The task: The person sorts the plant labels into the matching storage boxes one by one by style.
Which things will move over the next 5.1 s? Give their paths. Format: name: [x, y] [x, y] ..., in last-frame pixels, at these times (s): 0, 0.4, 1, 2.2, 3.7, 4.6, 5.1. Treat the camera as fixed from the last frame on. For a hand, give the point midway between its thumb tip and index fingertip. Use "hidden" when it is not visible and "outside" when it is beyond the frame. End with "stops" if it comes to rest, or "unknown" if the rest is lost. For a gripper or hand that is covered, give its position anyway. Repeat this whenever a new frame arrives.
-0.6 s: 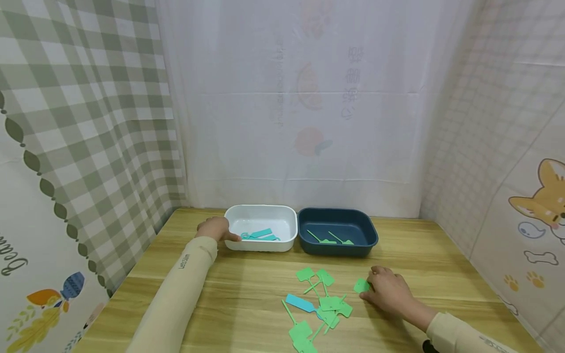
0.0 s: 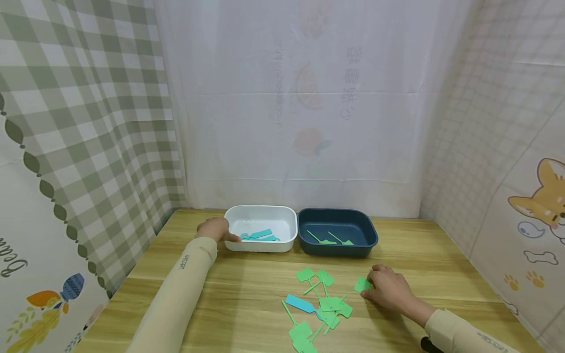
green T-shaped plant label: [363, 285] [362, 285] [359, 279] [348, 237] [339, 235] stops
right hand: [372, 292] [374, 294] [368, 284] [357, 242] [357, 229] [338, 256] [339, 299]

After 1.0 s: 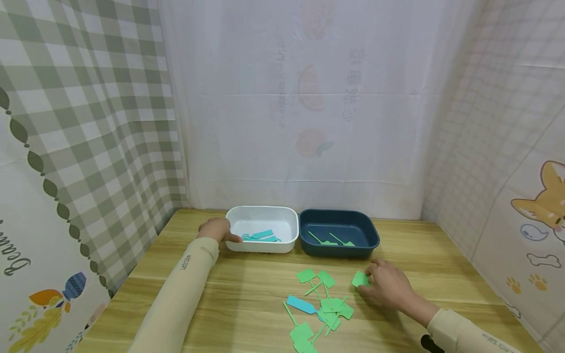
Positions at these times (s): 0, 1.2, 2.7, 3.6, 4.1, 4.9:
green T-shaped plant label: [360, 280] [350, 238] [340, 236] stops
right hand: [370, 285] [359, 244] [359, 230] [340, 257] [341, 301] [339, 308]

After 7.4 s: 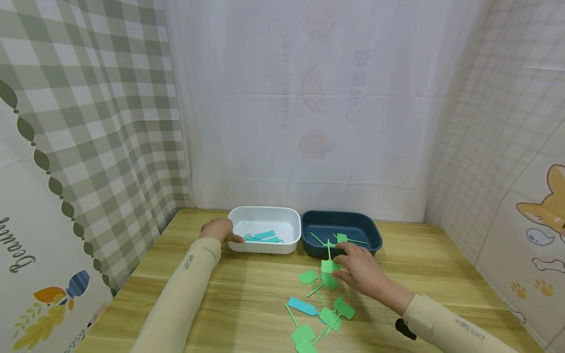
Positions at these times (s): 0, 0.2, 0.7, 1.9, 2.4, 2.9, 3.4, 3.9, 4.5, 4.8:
green T-shaped plant label: [328, 265] [329, 260] [333, 245] [339, 234] [335, 237] stops
right hand: [340, 271] [340, 266] [344, 251] [350, 238] [347, 239] [337, 242] [331, 255] [333, 280] stops

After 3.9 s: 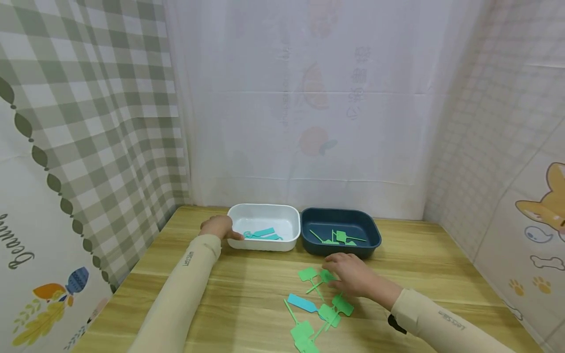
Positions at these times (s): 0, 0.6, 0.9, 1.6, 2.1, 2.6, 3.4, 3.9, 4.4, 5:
green T-shaped plant label: [326, 277] [326, 278] [327, 278] [328, 279] [328, 280] [328, 279] [323, 275] [323, 268] [325, 258] [337, 243]
right hand: [332, 277] [333, 280] [333, 281] [334, 283] [334, 283] [334, 282] [330, 278] [329, 272] [332, 262] [344, 248]

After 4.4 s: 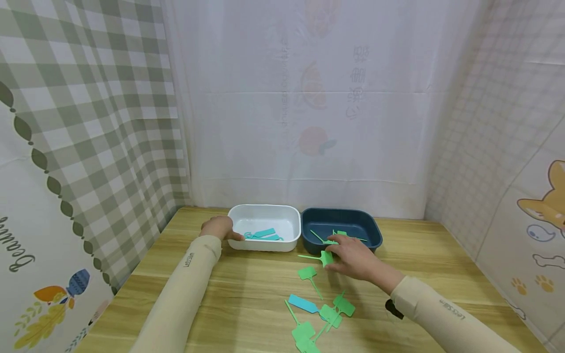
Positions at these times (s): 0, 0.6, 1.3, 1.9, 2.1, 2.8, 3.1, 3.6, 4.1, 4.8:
green T-shaped plant label: [326, 258] [337, 243] [359, 228] [353, 243] stops
right hand: [332, 262] [344, 248] [366, 232] [365, 232] [362, 233] [348, 237] [339, 245] [327, 276] [317, 285] [314, 281]

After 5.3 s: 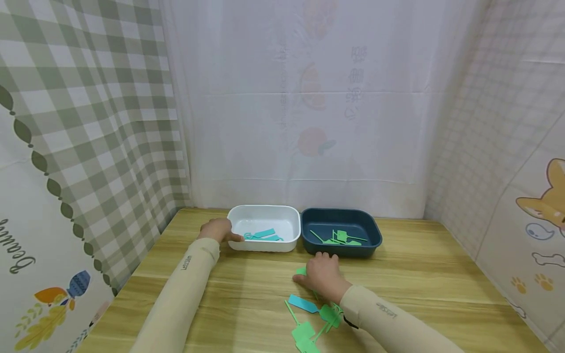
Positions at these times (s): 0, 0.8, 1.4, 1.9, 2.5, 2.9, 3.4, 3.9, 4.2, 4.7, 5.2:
green T-shaped plant label: [302, 272] [304, 272] [301, 272] [303, 257] [313, 243] [323, 235] [338, 230] [343, 231] stops
right hand: [311, 280] [314, 281] [308, 277] [309, 261] [319, 247] [330, 239] [344, 233] [350, 232] [351, 232] [347, 234] [341, 245]

